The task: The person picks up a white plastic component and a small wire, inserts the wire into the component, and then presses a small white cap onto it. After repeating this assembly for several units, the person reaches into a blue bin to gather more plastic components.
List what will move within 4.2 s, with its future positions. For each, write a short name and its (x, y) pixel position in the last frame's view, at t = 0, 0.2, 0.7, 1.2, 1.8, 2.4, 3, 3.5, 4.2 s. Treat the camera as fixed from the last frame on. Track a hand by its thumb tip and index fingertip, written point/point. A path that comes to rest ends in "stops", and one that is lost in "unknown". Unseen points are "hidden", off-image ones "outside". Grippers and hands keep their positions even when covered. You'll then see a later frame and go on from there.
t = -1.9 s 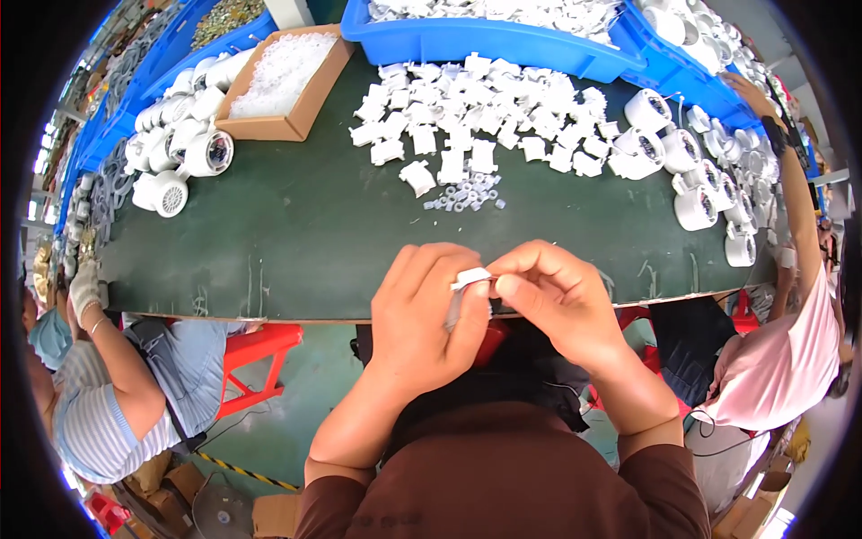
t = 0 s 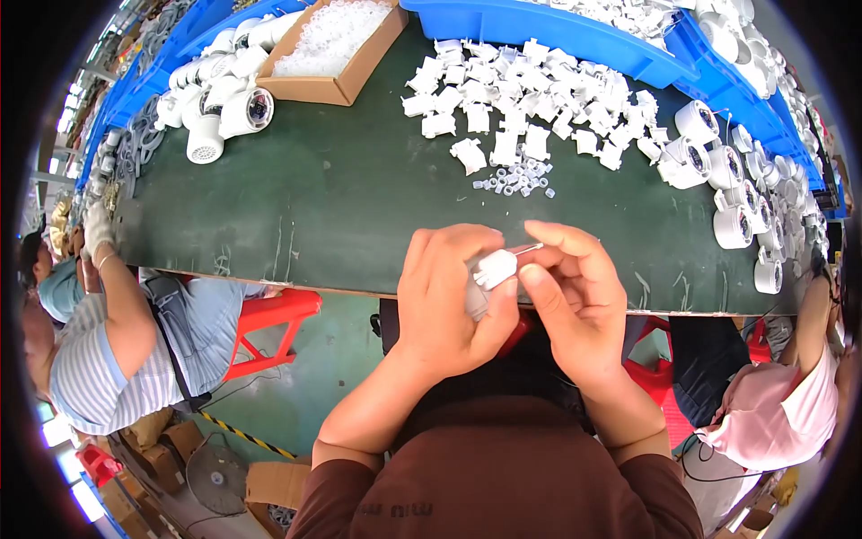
white camera housing with wire: (482, 286) (494, 276) (489, 280) (491, 284) (483, 285) (211, 147) stops
white camera housing with wire: (683, 163) (683, 163) (683, 163) (683, 163) (683, 163) (690, 175) (514, 261) (498, 271) (498, 279)
left hand: (509, 278)/(503, 243) (500, 280)/(502, 250) (501, 273)/(498, 248) (498, 273)/(503, 249) (496, 269)/(498, 254) (323, 214)/(300, 170) (529, 267)/(516, 214) (497, 267)/(504, 251) (509, 269)/(508, 258)
right hand: (527, 273)/(524, 237) (536, 269)/(527, 260) (552, 217)/(551, 206) (522, 264)/(515, 249) (519, 253)/(508, 245) (686, 199)/(690, 144) (528, 317)/(535, 240) (535, 275)/(533, 258) (609, 177)/(613, 156)

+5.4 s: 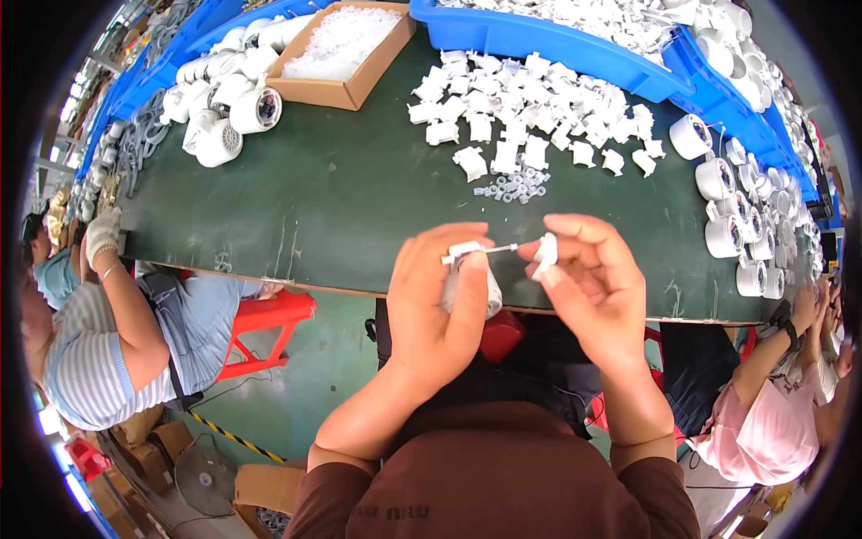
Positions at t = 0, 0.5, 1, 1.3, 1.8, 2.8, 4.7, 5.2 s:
white camera housing with wire: (471, 279) (476, 269) (472, 292) (465, 295) (478, 284) (485, 284) (194, 163) (194, 163)
white camera housing with wire: (691, 136) (691, 136) (691, 136) (691, 136) (691, 136) (691, 136) (609, 224) (499, 267)
small white plastic cap: (545, 255) (496, 263) (487, 273) (490, 279) (497, 271) (495, 267) hidden hidden
left hand: (477, 263)/(487, 249) (482, 275)/(487, 231) (500, 285)/(489, 244) (490, 294)/(489, 255) (485, 281)/(494, 256) (490, 278)/(494, 250) (449, 270)/(441, 222) (505, 290)/(509, 222)
right hand: (537, 279)/(542, 226) (500, 293)/(501, 245) (502, 286)/(503, 251) (514, 279)/(504, 275) (549, 194)/(552, 186) (521, 272)/(513, 258) (611, 253)/(638, 189) (535, 307)/(541, 243)

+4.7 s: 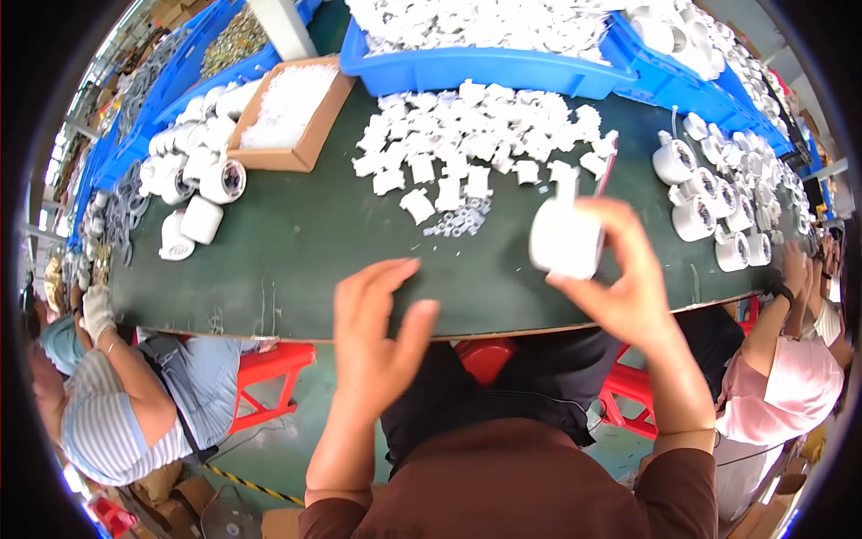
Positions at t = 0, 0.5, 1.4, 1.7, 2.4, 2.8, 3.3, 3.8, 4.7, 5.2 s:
white camera housing with wire: (566, 237) (453, 303) (444, 324) (447, 331) (422, 321) (407, 314) (412, 301) (430, 307) (429, 331) (450, 324)
small white plastic cap: (560, 171) (560, 171) (560, 171) (565, 176) (584, 257) (457, 302) (449, 293) (441, 290) (458, 312) (470, 307)
tiny translucent plastic ring: (544, 190) (544, 190) (544, 190) (544, 190) (544, 190) (544, 190) (544, 190) (544, 190) (538, 193) (476, 303)
left hand: (417, 308)/(402, 265) (470, 320)/(460, 257) (464, 309)/(465, 296) (465, 311)/(465, 298) (432, 298)/(434, 290) (428, 291)/(428, 275) (430, 299)/(432, 261) (442, 308)/(439, 273) (459, 324)/(458, 302) (466, 315)/(466, 299)
right hand: (571, 265)/(586, 198) (499, 332)/(490, 272) (518, 275)/(510, 261) (572, 190)/(566, 179) (591, 267)/(580, 241) (467, 324)/(457, 289) (458, 316)/(447, 270) (449, 321)/(449, 278) (542, 205)/(547, 195) (497, 300)/(488, 293)

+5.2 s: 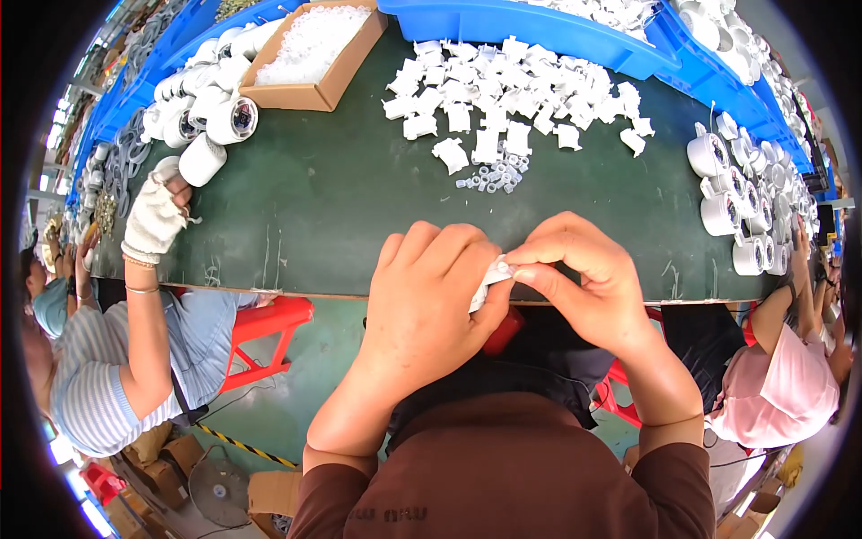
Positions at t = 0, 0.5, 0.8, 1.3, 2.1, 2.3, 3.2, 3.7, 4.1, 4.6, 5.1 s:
white camera housing with wire: (485, 287) (484, 289) (473, 292) (360, 236) (176, 227) stops
white camera housing with wire: (719, 214) (719, 214) (719, 214) (719, 214) (544, 246) (483, 252) (487, 264) (479, 271) (467, 261) (475, 259) (474, 266)
small white plastic cap: (567, 136) (567, 136) (567, 136) (567, 136) (567, 136) (567, 136) (567, 136) (559, 151) (526, 260) (491, 253) (481, 256)
left hand: (489, 280)/(491, 262) (486, 283)/(489, 256) (486, 278)/(478, 255) (368, 244)/(359, 210) (545, 294)/(512, 216) (499, 258)/(482, 210) (492, 258)/(496, 247) (488, 261)/(487, 251) (470, 250)/(473, 233) (473, 269)/(475, 221) (482, 278)/(477, 235)
right hand: (525, 267)/(517, 258) (499, 267)/(498, 258) (504, 257)/(495, 252) (560, 254)/(558, 238) (536, 283)/(579, 214) (504, 299)/(513, 236) (517, 254)/(514, 248) (568, 159)/(566, 139) (529, 275)/(514, 230) (485, 284)/(490, 229) (486, 291)/(490, 238)

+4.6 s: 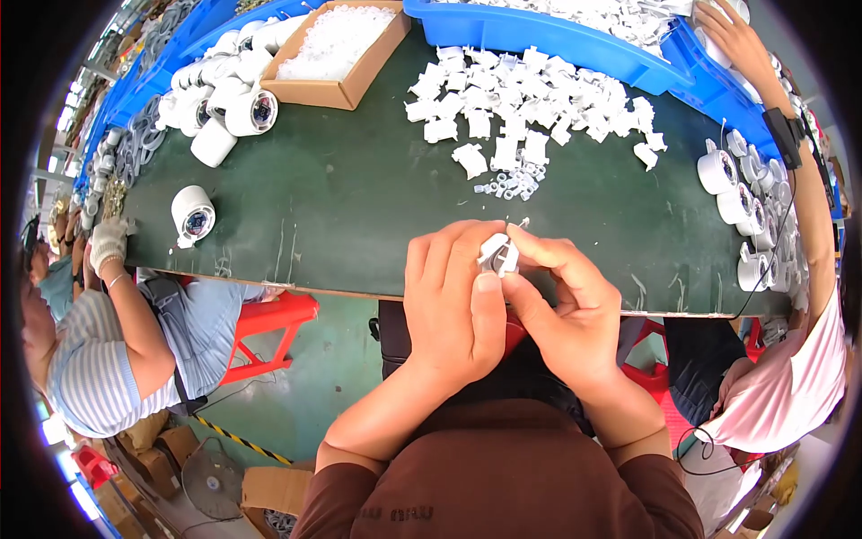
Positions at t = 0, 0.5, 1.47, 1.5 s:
white camera housing with wire: (490, 263) (489, 269) (489, 290) (491, 289)
left hand: (491, 272)/(494, 225) (500, 280)/(495, 238) (499, 281)/(506, 254) (500, 280)/(507, 254)
right hand: (500, 287)/(509, 234) (500, 294)/(508, 242) (555, 194)/(552, 186) (554, 189)/(551, 181)

